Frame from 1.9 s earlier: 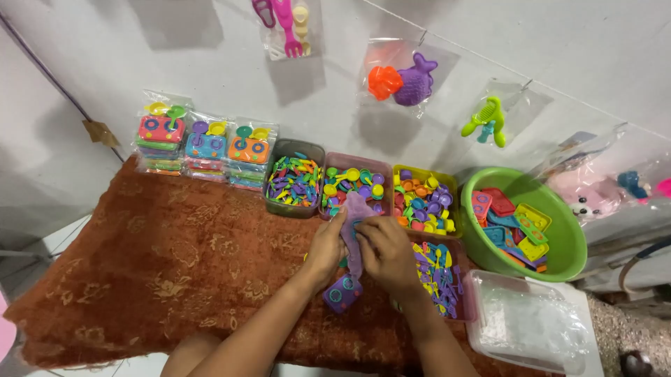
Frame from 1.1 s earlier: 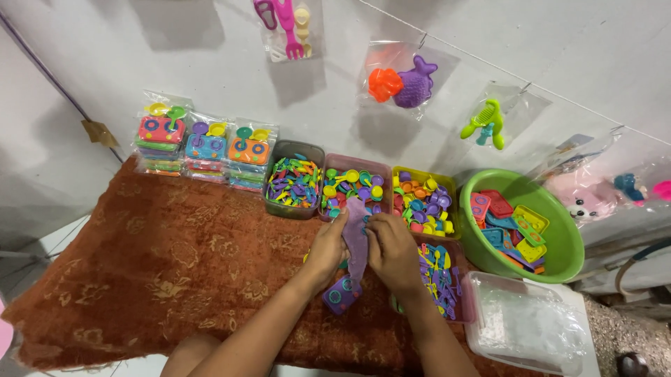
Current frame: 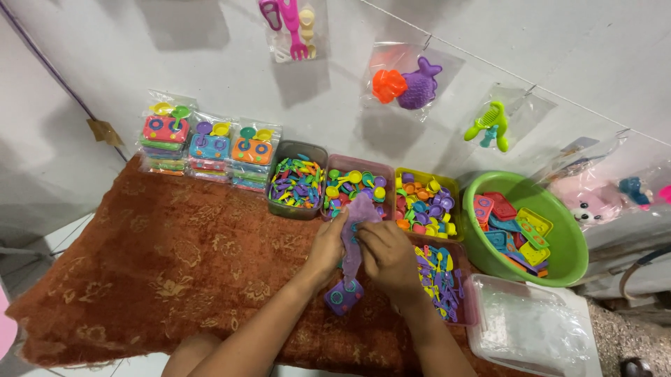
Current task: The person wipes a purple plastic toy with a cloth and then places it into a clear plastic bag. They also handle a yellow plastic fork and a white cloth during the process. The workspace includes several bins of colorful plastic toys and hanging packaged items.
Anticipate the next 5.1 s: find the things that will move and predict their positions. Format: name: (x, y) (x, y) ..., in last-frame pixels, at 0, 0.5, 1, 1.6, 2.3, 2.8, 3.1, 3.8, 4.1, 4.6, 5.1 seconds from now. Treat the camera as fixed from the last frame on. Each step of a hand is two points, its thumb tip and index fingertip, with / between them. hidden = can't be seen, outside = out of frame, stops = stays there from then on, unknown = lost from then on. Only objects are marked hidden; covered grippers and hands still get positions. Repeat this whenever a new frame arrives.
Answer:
small blue toy utensil: (353, 228) (356, 228) (365, 220) (359, 225) (351, 230) (363, 226) (358, 227) (356, 225) (359, 224) (357, 226) (360, 236)

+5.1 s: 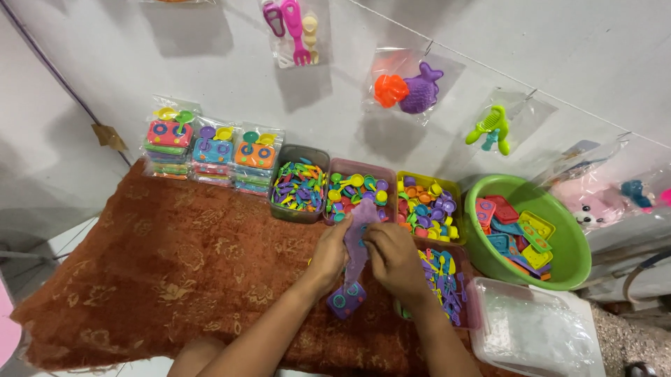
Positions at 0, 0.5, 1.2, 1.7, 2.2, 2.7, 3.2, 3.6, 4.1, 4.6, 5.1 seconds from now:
purple cloth: (358, 239) (360, 238) (361, 236) (356, 240) (350, 234) (354, 243) (351, 239) (353, 239) (353, 241) (361, 242) (324, 213)
small blue toy utensil: (363, 241) (361, 239) (362, 233) (374, 226) (364, 237) (365, 237) (353, 243) (355, 243) (353, 245) (383, 226) (356, 246)
left hand: (345, 219)/(349, 235) (349, 221)/(356, 233) (351, 227)/(355, 240) (346, 213)/(352, 228) (335, 215)/(342, 230) (348, 217)/(357, 228) (344, 221)/(347, 234) (344, 216)/(348, 232) (346, 218)/(352, 232) (349, 212)/(360, 228) (328, 216)/(319, 209)
right hand: (364, 239)/(363, 238) (366, 236)/(364, 236) (361, 240)/(359, 239) (373, 233)/(370, 233) (363, 239)/(361, 238) (366, 239)/(363, 240) (353, 243)/(352, 244) (355, 240)/(352, 243) (352, 242)/(350, 242) (383, 226)/(383, 225) (363, 255)/(361, 236)

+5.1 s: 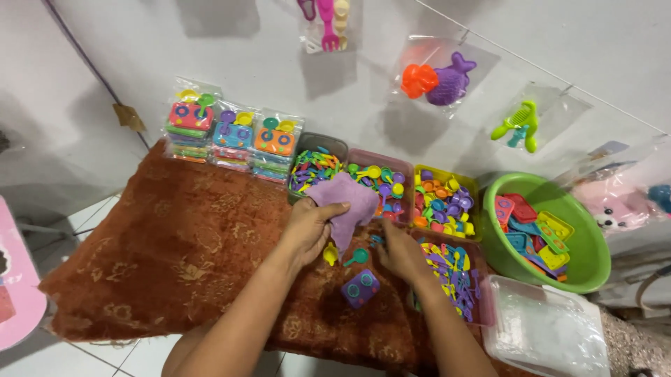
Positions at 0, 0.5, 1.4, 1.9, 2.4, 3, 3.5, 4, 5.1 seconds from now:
purple cloth: (345, 204) (272, 164) (286, 169) (296, 179) (303, 179) (373, 234) (374, 236) (377, 240) (371, 233)
small blue toy utensil: (375, 240) (342, 255) (341, 253) (341, 253) (341, 253) hidden hidden hidden hidden
small orange toy utensil: hidden hidden hidden hidden (353, 173) (378, 220) (384, 221) (390, 223) (375, 232)
left hand: (349, 208)/(340, 200) (274, 157)/(262, 154) (291, 165)/(280, 165) (290, 170)/(290, 169) (291, 172)/(295, 174) (366, 212)/(377, 216) (365, 216)/(377, 219) (378, 212)/(381, 222) (367, 210)/(369, 220)
right hand: (380, 249)/(379, 230) (346, 247)/(348, 240) (335, 197)/(335, 191) (329, 189)/(332, 180) (356, 179)/(354, 172) (379, 242)/(375, 229) (382, 245)/(374, 234) (396, 232)/(389, 230) (380, 238)/(375, 238)

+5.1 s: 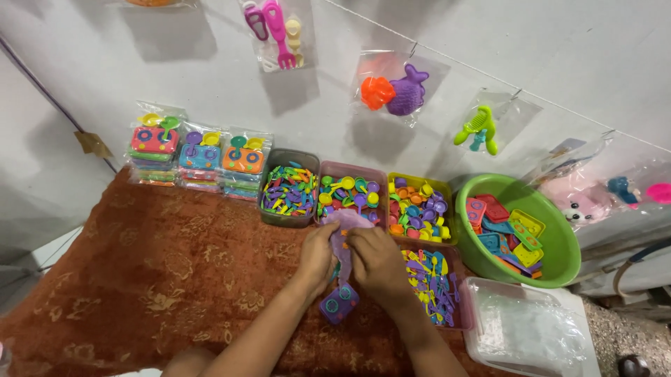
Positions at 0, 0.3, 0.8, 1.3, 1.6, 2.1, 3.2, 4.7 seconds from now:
small orange toy utensil: (344, 238) (355, 232) (354, 238) (350, 236) (363, 231) (358, 235) (351, 234) (362, 227)
left hand: (337, 216)/(340, 226) (338, 218)/(339, 231) (343, 224)/(344, 238) (342, 219)/(342, 234) (343, 223)/(345, 236) (341, 225)/(343, 237) (345, 215)/(355, 229) (344, 225)/(351, 238)
right hand: (349, 243)/(345, 244) (352, 243)/(348, 244) (358, 241)/(355, 240) (353, 242)/(352, 243) (367, 236)/(364, 238) (361, 240)/(360, 242) (357, 240)/(354, 243) (368, 232)/(364, 232)

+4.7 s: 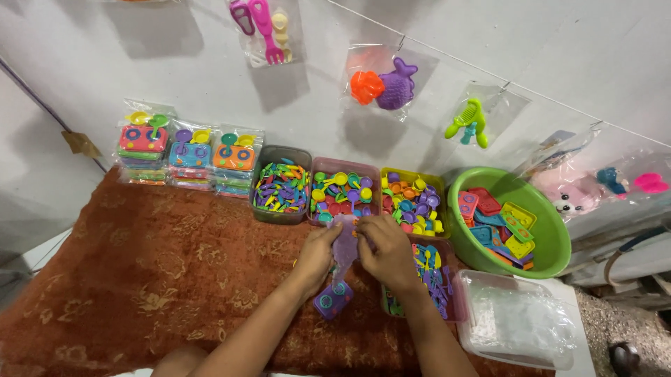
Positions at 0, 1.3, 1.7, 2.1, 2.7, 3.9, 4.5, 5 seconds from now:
right hand: (360, 233)/(356, 234) (358, 240)/(357, 239) (358, 238)/(355, 238) (347, 241)/(345, 240) (348, 242)/(347, 243) (350, 235)/(349, 236) (353, 235)/(353, 236) (356, 236)/(355, 235)

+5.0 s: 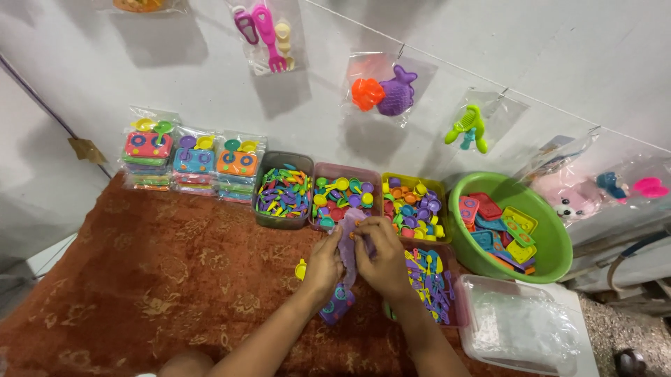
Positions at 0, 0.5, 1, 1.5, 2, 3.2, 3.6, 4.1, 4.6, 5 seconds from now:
small orange toy utensil: (354, 227) (342, 238) (345, 229) (348, 234) (345, 231) (350, 233) (353, 229) (352, 232) (355, 230) (360, 225)
left hand: (339, 228)/(341, 246) (338, 217)/(343, 236) (330, 223)/(342, 233) (333, 222)/(343, 235) (335, 224)/(341, 240) (341, 223)/(354, 229) (343, 229)/(355, 232) (338, 226)/(349, 229) (337, 226)/(351, 230) (342, 224)/(351, 235)

